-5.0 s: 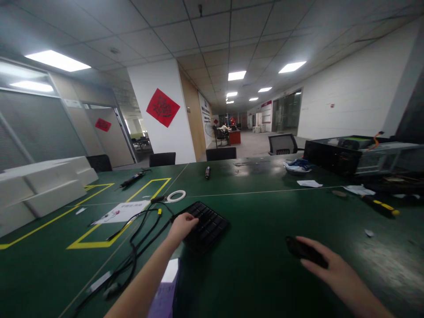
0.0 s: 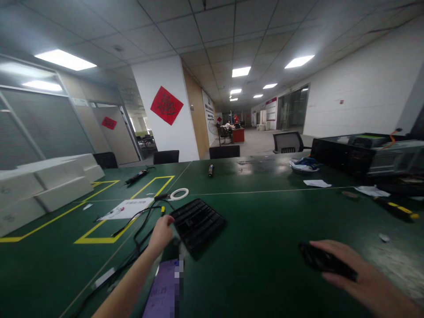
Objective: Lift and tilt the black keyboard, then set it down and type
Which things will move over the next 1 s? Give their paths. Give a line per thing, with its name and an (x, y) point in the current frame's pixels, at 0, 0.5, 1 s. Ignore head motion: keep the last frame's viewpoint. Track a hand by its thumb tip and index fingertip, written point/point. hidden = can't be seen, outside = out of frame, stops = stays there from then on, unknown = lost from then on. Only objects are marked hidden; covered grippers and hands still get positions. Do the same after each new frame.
small black handheld device: (326, 261) (330, 253) (333, 244)
left hand: (168, 228)/(175, 222) (163, 243)/(171, 228) (161, 236)/(166, 236)

